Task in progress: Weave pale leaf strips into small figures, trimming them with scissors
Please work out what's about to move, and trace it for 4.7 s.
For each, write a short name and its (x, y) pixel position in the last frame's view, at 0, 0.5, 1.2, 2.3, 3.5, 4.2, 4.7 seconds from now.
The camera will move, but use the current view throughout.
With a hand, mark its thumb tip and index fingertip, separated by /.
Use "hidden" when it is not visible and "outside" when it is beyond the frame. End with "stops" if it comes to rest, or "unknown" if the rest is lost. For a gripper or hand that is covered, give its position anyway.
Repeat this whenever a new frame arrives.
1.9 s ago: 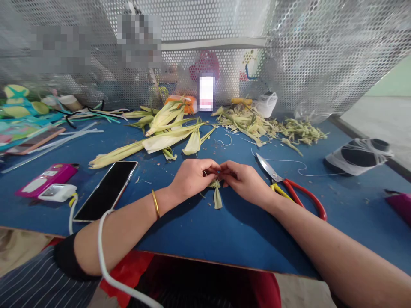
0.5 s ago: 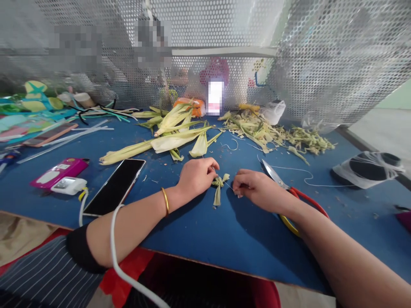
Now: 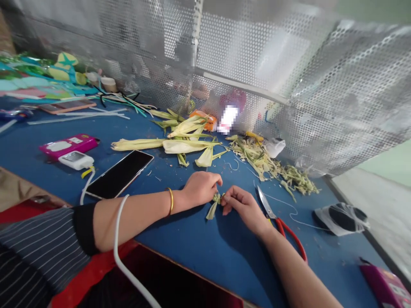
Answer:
small woven pale leaf figure: (215, 203) (221, 204) (234, 191) (218, 184) (219, 175) stops
scissors with red and yellow handles: (276, 222) (276, 222) (276, 222) (268, 222) (247, 216) stops
left hand: (212, 187)/(221, 186) (225, 178)/(227, 179) (238, 179)/(236, 188) (227, 179)/(223, 183) (226, 170)/(223, 174) (229, 176)/(225, 180) (230, 174)/(224, 178)
right hand: (222, 195)/(225, 200) (225, 192)/(226, 197) (252, 180)/(249, 184) (276, 227)/(278, 223) (239, 220)/(235, 206) (234, 220)/(231, 206) (237, 217)/(233, 208)

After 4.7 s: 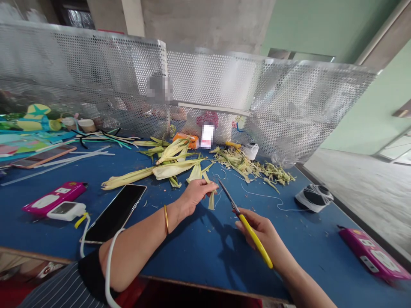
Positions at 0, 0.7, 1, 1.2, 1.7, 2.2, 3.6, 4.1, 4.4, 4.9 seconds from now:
small woven pale leaf figure: (211, 191) (220, 193) (223, 199) (223, 199) (220, 189) (210, 182) stops
scissors with red and yellow handles: (243, 220) (237, 184) (237, 189) (237, 189) (240, 192) (248, 206) (250, 202) (245, 205) stops
left hand: (220, 185)/(217, 190) (225, 196)/(222, 194) (228, 202)/(226, 200) (227, 200)/(225, 199) (226, 192)/(223, 190) (216, 183)/(211, 182) (216, 184)/(212, 182) (215, 182)/(216, 186) stops
right hand: (234, 221)/(230, 215) (226, 189)/(231, 179) (225, 194)/(230, 185) (226, 194)/(230, 186) (229, 196)/(233, 184) (240, 211)/(239, 197) (241, 206)/(240, 196) (238, 212)/(237, 196) (237, 211)/(234, 199) (240, 209)/(236, 200)

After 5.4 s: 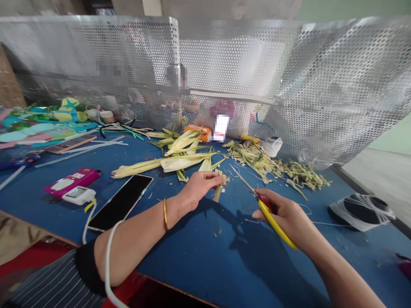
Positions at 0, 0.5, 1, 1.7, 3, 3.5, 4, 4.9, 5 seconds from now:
small woven pale leaf figure: (220, 182) (218, 177) (215, 173) (216, 173) (218, 178) (217, 177) (218, 178) (223, 180) (224, 180)
scissors with red and yellow handles: (261, 203) (259, 202) (251, 213) (247, 210) stops
left hand: (228, 179)/(226, 183) (221, 175)/(218, 173) (211, 168)/(211, 170) (213, 170)/(215, 172) (216, 173)/(216, 175) (216, 171)/(213, 174) (217, 172)/(214, 175) (226, 180)/(226, 174) (227, 180)/(228, 176)
right hand: (250, 209)/(251, 195) (250, 211)/(252, 191) (243, 223)/(243, 202) (242, 218)/(244, 199) (243, 215)/(245, 198) (241, 215)/(246, 198) (249, 215)/(247, 201) (254, 211)/(252, 200) (254, 211)/(249, 199)

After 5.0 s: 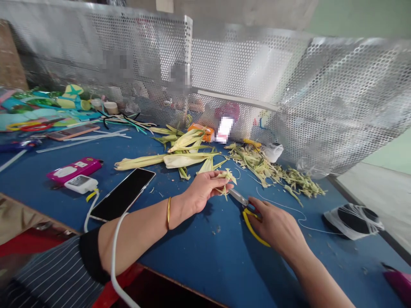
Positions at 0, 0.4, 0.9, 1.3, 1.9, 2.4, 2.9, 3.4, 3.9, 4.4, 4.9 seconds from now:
small woven pale leaf figure: (227, 181) (234, 186) (239, 197) (239, 197) (240, 197) (240, 198) (242, 195) (248, 194) (251, 195) (245, 197) (244, 205)
scissors with red and yellow handles: (249, 210) (255, 219) stops
left hand: (229, 181)/(230, 177) (238, 189)/(237, 187) (244, 197)/(241, 198) (244, 197)/(242, 197) (244, 197)/(240, 198) (245, 195)/(240, 197) (241, 198)/(241, 198) (244, 192)/(240, 195) (242, 196)/(238, 199) (238, 190)/(236, 194) (247, 202)/(246, 209)
right hand: (252, 213)/(248, 201) (252, 193)/(248, 190) (243, 193)/(245, 195) (245, 192)/(246, 197) (253, 191)/(251, 185) (248, 195)/(248, 195) (245, 194)/(245, 192) (247, 192)/(250, 200) (249, 191)/(252, 200) (247, 195)/(250, 202) (246, 201)/(244, 194)

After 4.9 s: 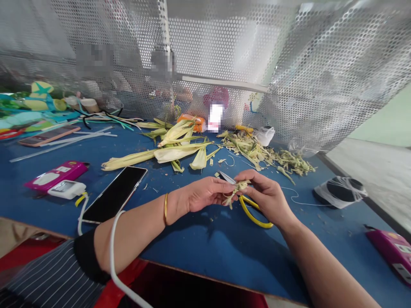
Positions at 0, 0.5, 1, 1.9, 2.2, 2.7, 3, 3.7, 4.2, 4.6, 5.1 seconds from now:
small woven pale leaf figure: (237, 190) (229, 171) (230, 171) (225, 167) (228, 168) (227, 170) (224, 169) (222, 164) stops
left hand: (239, 187)/(240, 194) (232, 173)/(231, 175) (231, 171)/(231, 174) (232, 171)/(226, 175) (231, 170)/(229, 176) (231, 172)/(229, 176) (231, 172)/(228, 176) (225, 164)/(224, 164) (225, 165)/(224, 166) (223, 161)/(220, 164) (224, 166)/(220, 165)
right hand: (239, 186)/(237, 180) (243, 175)/(240, 176) (228, 167)/(232, 173) (224, 165)/(229, 171) (227, 165)/(231, 172) (227, 165)/(229, 173) (225, 166)/(229, 172) (231, 161)/(228, 163) (219, 169)/(219, 172) (219, 171)/(220, 175) (218, 171)/(219, 175)

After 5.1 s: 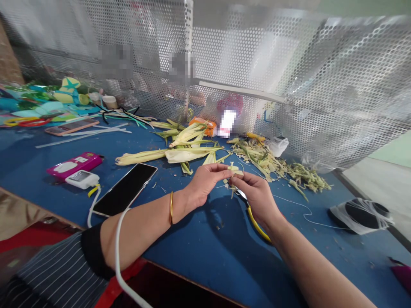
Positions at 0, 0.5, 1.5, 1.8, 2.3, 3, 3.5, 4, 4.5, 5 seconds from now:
small woven pale leaf figure: (233, 173) (231, 173) (224, 167) (223, 167) (223, 166) (224, 167) (223, 166) (230, 173) (245, 201) (249, 199)
scissors with red and yellow handles: (252, 213) (252, 213) (260, 197) (254, 198) (247, 201) (245, 204) (244, 203) (245, 203) (252, 214) (252, 214)
left hand: (237, 173)/(232, 171) (235, 168)/(231, 169) (223, 163)/(221, 162) (225, 162)/(222, 162) (222, 163)/(220, 161) (223, 164)/(222, 163) (224, 163)/(222, 163) (232, 167)/(230, 165) (252, 197)/(250, 182) (254, 207)/(252, 205)
right hand: (230, 177)/(230, 182) (244, 177)/(243, 182) (255, 206)/(248, 187) (256, 208)/(242, 193) (237, 208)/(238, 194) (234, 205)/(235, 199) (234, 203)/(237, 198) (249, 207)/(250, 199) (252, 191)/(247, 193) (254, 190)/(253, 196)

